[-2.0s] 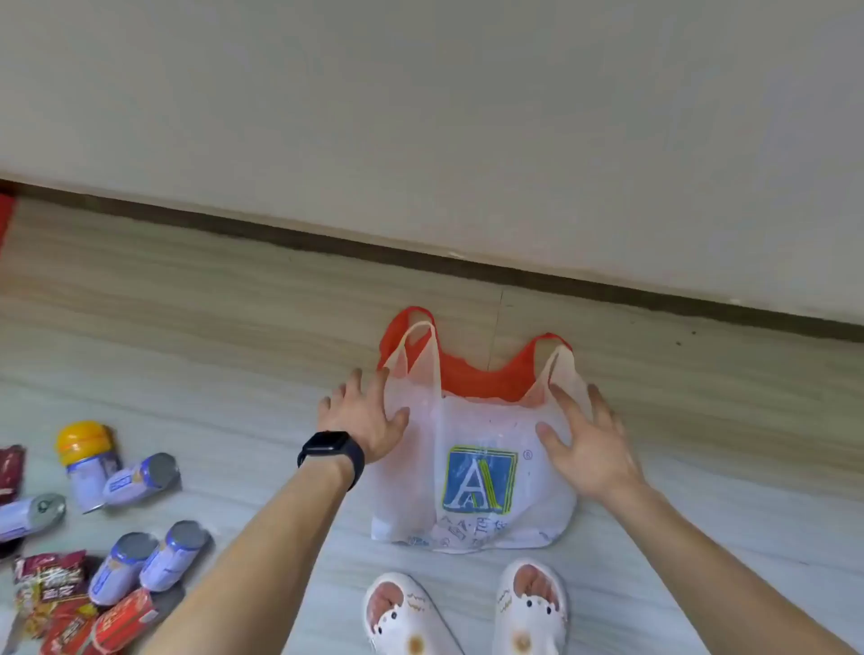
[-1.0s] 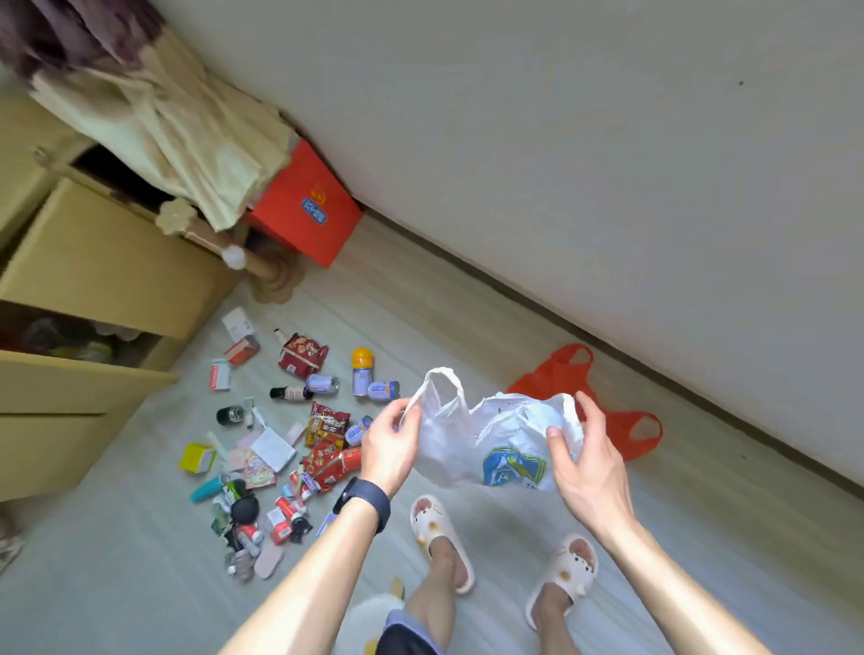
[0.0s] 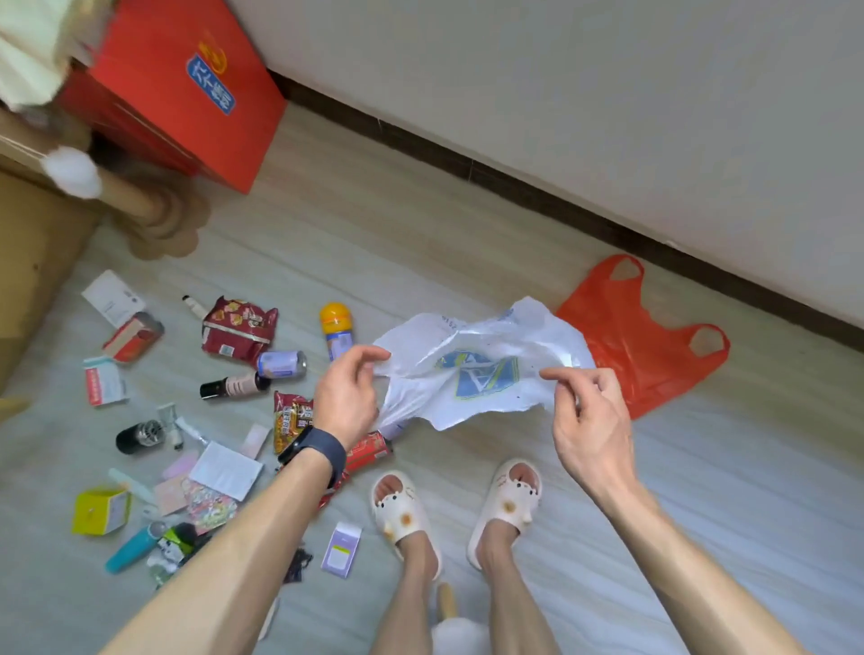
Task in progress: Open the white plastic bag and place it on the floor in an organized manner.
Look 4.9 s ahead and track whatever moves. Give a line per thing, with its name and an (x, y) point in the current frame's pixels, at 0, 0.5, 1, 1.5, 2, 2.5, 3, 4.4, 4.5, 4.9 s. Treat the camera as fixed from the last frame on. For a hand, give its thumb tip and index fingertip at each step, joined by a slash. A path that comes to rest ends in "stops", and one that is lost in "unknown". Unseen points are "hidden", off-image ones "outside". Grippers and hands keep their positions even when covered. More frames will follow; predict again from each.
white plastic bag: (475, 367) (449, 361) (446, 381) (455, 445) (455, 421) (470, 383) (475, 358) (481, 359) (476, 364) (473, 366)
left hand: (365, 366)/(387, 361) (408, 351)/(398, 318) (380, 381)/(386, 371) (403, 425)/(397, 405) (445, 430)/(447, 416) (423, 371)/(445, 343) (445, 384)/(467, 367) (416, 363)/(451, 337) (414, 368)/(444, 341) (446, 356)/(454, 343)
right hand: (565, 389)/(542, 372) (487, 389)/(510, 350) (513, 385)/(519, 383) (517, 411)/(534, 385) (491, 468)/(480, 460) (488, 405)/(488, 386) (484, 407)/(493, 381) (538, 353)/(533, 329) (532, 353)/(525, 328) (478, 375)/(481, 354)

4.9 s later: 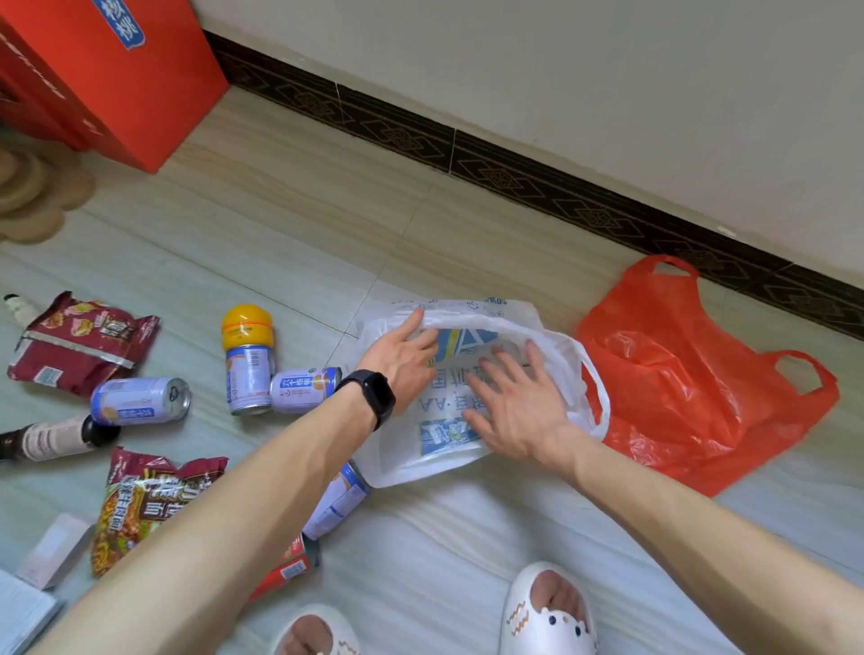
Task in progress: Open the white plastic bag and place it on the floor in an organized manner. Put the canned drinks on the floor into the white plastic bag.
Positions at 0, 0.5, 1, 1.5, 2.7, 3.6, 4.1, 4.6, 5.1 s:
white plastic bag: (462, 394) (472, 428) (475, 408) (476, 406) (497, 425) stops
lavender drink can: (337, 500) (337, 500) (337, 500) (337, 500) (337, 500) (368, 532) (516, 428) (468, 369) (430, 379)
lavender drink can: (258, 495) (258, 495) (258, 495) (258, 495) (258, 495) (261, 498) (416, 427) (449, 427) (430, 428)
left hand: (417, 379)/(430, 363) (418, 360)/(441, 330) (398, 405)/(421, 382) (440, 413)/(455, 389) (200, 589)/(185, 525) (260, 532)/(223, 512) (413, 466)/(384, 411) (446, 449)/(433, 402) (396, 440)/(393, 397)
right hand: (470, 411)/(474, 382) (474, 538)/(498, 533) (557, 410)/(532, 360) (506, 417)/(494, 403) (353, 539)/(315, 483) (351, 573)/(369, 546) (482, 469)/(515, 414) (451, 408)/(469, 359) (423, 402)/(429, 352)

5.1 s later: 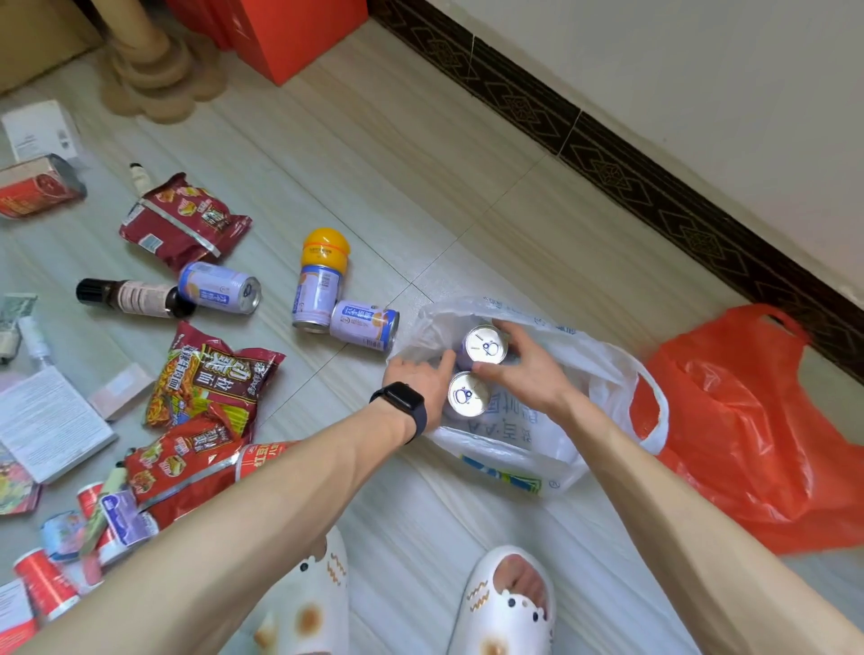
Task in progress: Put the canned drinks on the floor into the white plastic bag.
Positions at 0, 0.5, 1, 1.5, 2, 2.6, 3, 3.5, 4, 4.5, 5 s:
white plastic bag: (527, 398) (535, 394) (501, 405) (508, 391) (522, 385) stops
lavender drink can: (485, 348) (476, 354) (438, 349) hidden hidden hidden (434, 351) stops
lavender drink can: (467, 397) (444, 396) (419, 394) stops
lavender drink can: (316, 298) (316, 298) (316, 298) (316, 298) (316, 298) (316, 298) (316, 298) (316, 298) (294, 310) (479, 333) (484, 344)
lavender drink can: (363, 325) (363, 325) (363, 325) (363, 325) (363, 325) (363, 325) (363, 325) (363, 325) (328, 382) (528, 436) (557, 370)
left hand: (434, 397)/(442, 356) (413, 353)/(411, 355) (448, 365)/(426, 345) (453, 381)/(456, 359) (467, 378)/(471, 356) (475, 393)/(509, 348) (343, 410)/(332, 341) (307, 307)/(275, 287) (306, 323)/(275, 311) (470, 362)/(470, 298) (491, 357)/(500, 329)
right hand: (473, 368)/(491, 324) (445, 386)/(486, 323) (458, 396)/(458, 342) (555, 449)/(558, 389) (584, 408)/(576, 379) (543, 412)/(551, 336) (419, 421)/(414, 362) (348, 363)/(342, 303) (333, 390)/(333, 362) (497, 439)/(533, 415) (528, 386)/(559, 357)

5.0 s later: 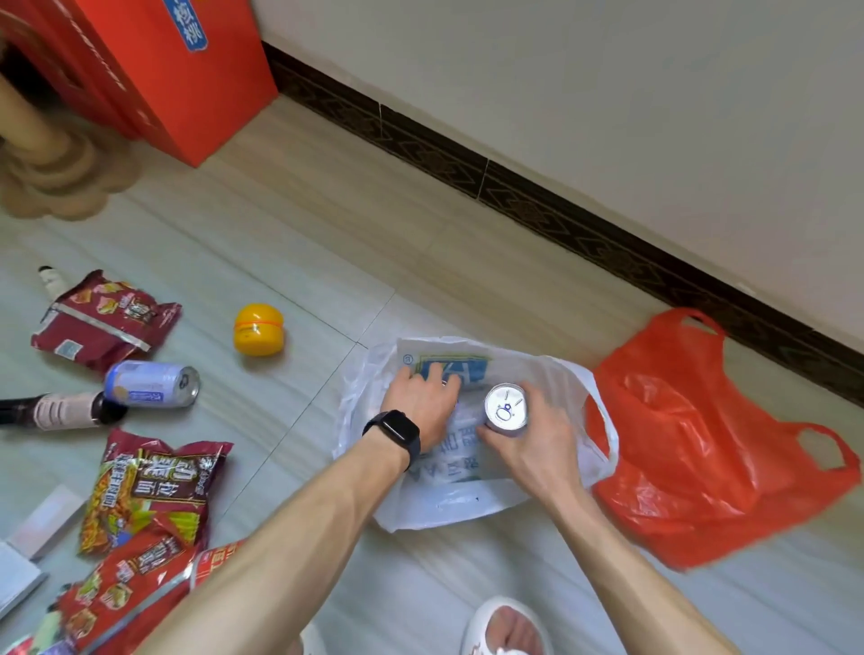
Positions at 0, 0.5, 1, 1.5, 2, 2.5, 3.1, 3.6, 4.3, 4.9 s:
lavender drink can: (506, 409) (474, 403) stops
lavender drink can: (153, 385) (153, 385) (153, 385) (153, 385) (153, 385) (153, 385) (174, 397) (424, 467) (430, 455) (426, 451)
red can with white lid: (216, 562) (216, 562) (216, 562) (216, 562) (216, 562) (242, 566) (342, 482) (544, 488) (487, 444) (479, 437)
left hand: (443, 406)/(447, 376) (418, 413)/(435, 369) (328, 494)/(365, 438) outside outside (146, 533)/(138, 464) (176, 399)/(185, 367) (416, 512)/(420, 431) (396, 460)/(420, 429) (329, 458)/(327, 435)
right hand: (482, 431)/(506, 395) (469, 432)/(492, 375) (482, 500)/(486, 428) (217, 574)/(188, 483) (113, 591)/(95, 508) (263, 576)/(237, 535) (296, 545)/(324, 456) (492, 510)/(548, 465) (447, 470)/(484, 430) (540, 436)/(550, 396)

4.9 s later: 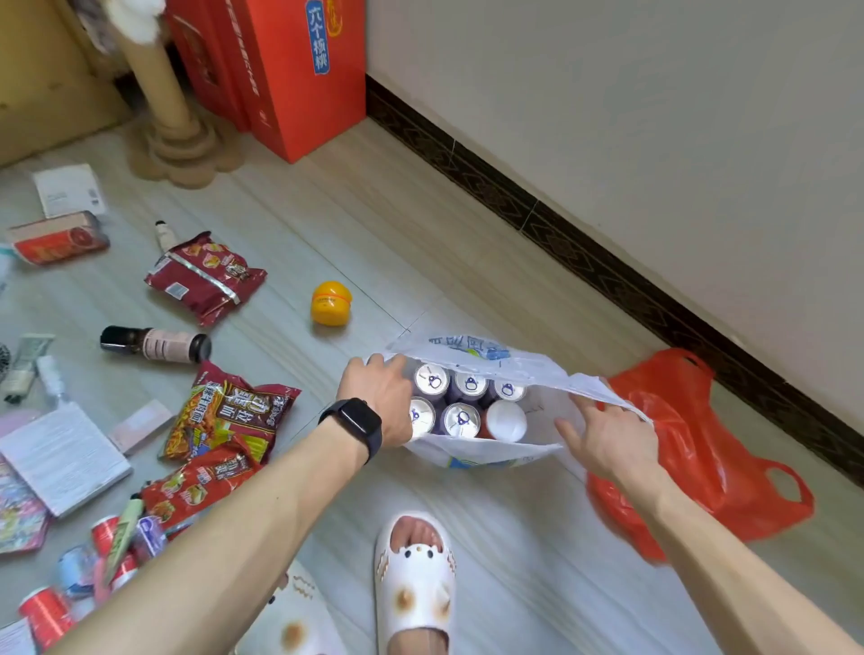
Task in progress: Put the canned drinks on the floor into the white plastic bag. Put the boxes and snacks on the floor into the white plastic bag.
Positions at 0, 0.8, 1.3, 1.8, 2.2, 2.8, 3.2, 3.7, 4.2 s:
white plastic bag: (499, 402) (525, 392) (430, 383) stops
flat white box: (62, 458) (62, 458) (62, 458) (62, 458) (62, 458) (62, 458) (62, 458) (83, 476) (440, 483)
colorful pink box: (19, 513) (19, 513) (19, 513) (19, 513) (19, 513) (19, 513) (19, 513) (9, 509) (228, 424)
left hand: (402, 400)/(399, 385) (430, 393)/(460, 338) (405, 411)/(422, 345) outside outside outside (35, 496)/outside outside (213, 419)/(230, 346)
right hand: (563, 417)/(572, 390) (556, 435)/(564, 358) (532, 437)/(525, 379) (162, 531)/(101, 428) outside (55, 485)/(45, 422) (12, 492)/(61, 397) (81, 465)/(27, 418) (451, 485)/(448, 453)

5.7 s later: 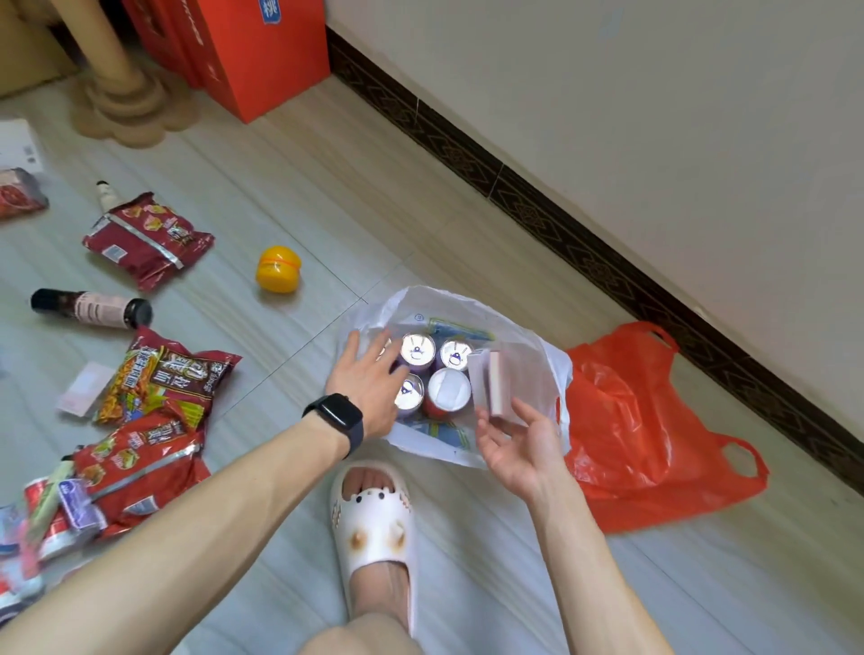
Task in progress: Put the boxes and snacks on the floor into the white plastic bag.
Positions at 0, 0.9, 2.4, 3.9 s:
white plastic bag: (456, 378) (398, 397) stops
flat white box: (485, 384) hidden (411, 387) hidden
colorful pink box: (502, 384) hidden (426, 385) hidden
maroon and yellow snack bag: (165, 382) (165, 382) (245, 433) (400, 356)
red snack bag: (139, 467) (139, 467) (86, 450) (462, 426)
left hand: (395, 398)/(405, 363) (117, 291)/(148, 240) (78, 444)/(46, 377) (449, 382)/(431, 392)
right hand: (503, 398)/(486, 402) (338, 317)/(318, 282) (287, 440)/(276, 439) (461, 439)/(466, 423)

